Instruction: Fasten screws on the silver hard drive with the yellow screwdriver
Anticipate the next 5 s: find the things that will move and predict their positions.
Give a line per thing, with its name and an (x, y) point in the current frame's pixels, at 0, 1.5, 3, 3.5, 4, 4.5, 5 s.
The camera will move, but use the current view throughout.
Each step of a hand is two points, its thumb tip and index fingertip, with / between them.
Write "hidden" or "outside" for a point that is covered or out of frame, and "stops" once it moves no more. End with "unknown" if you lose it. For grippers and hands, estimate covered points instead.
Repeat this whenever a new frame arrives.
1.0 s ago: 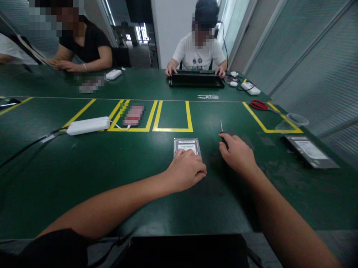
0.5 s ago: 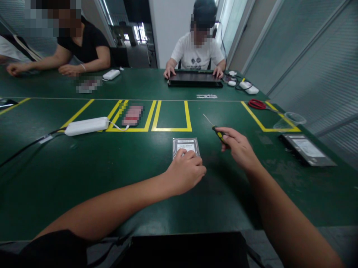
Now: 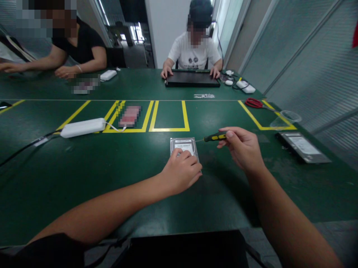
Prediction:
yellow and black screwdriver: (213, 138) (238, 134) (217, 152) (217, 154) (217, 156) (216, 157) (214, 155)
right hand: (225, 132)/(219, 130) (252, 120)/(243, 122) (212, 153)/(215, 146) (206, 161)/(219, 143) (219, 154)/(224, 145) (219, 155)/(220, 144) (219, 152)/(218, 143)

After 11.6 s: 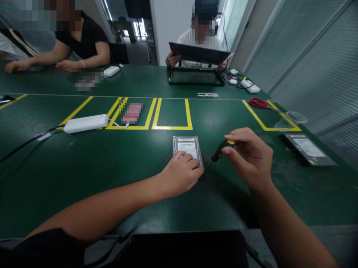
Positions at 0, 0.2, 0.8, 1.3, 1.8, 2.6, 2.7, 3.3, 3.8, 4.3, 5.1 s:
right hand: (222, 149)/(225, 138) (222, 148)/(225, 138) (223, 152)/(224, 141) (225, 152)/(225, 141) (222, 157)/(223, 146) (220, 158)/(224, 147) (222, 157)/(223, 146) (229, 155)/(224, 145) (229, 156)/(222, 146) (230, 156)/(221, 147) (222, 159)/(220, 146)

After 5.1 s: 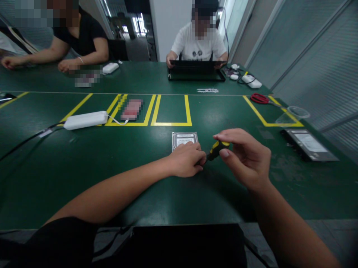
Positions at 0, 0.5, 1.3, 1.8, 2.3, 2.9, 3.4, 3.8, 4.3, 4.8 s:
yellow and black screwdriver: (215, 150) (216, 151) (215, 149) (214, 149) (214, 149) (214, 149) (235, 139) (235, 132) (220, 140) (221, 139)
left hand: (201, 168)/(200, 165) (201, 168)/(199, 164) (201, 168)/(200, 165) (201, 168)/(200, 164) (201, 168)/(200, 164) (201, 168)/(201, 164) (202, 168)/(201, 165) (200, 170)/(201, 161) (196, 164)/(197, 162) (167, 151)/(175, 146)
right hand: (219, 153)/(217, 140) (219, 153)/(219, 139) (220, 153)/(218, 136) (217, 154)/(216, 135) (217, 154)/(217, 134) (213, 155)/(211, 138) (241, 134)/(238, 125) (228, 132)/(233, 126) (222, 144)/(214, 139) (226, 149)/(217, 144)

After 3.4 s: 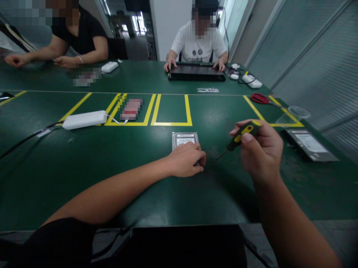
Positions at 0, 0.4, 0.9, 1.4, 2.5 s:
yellow and black screwdriver: (237, 140) (237, 133) (221, 140) stops
silver hard drive: (186, 145) (186, 145) (187, 147) (187, 150) (187, 155)
left hand: (202, 169)/(202, 165) (200, 170)/(202, 162) (197, 164)/(198, 162) (167, 151)/(175, 146) (173, 161)/(176, 137)
right hand: (243, 134)/(240, 125) (229, 132)/(234, 126) (222, 144)/(214, 139) (226, 149)/(217, 144) (185, 176)/(189, 140)

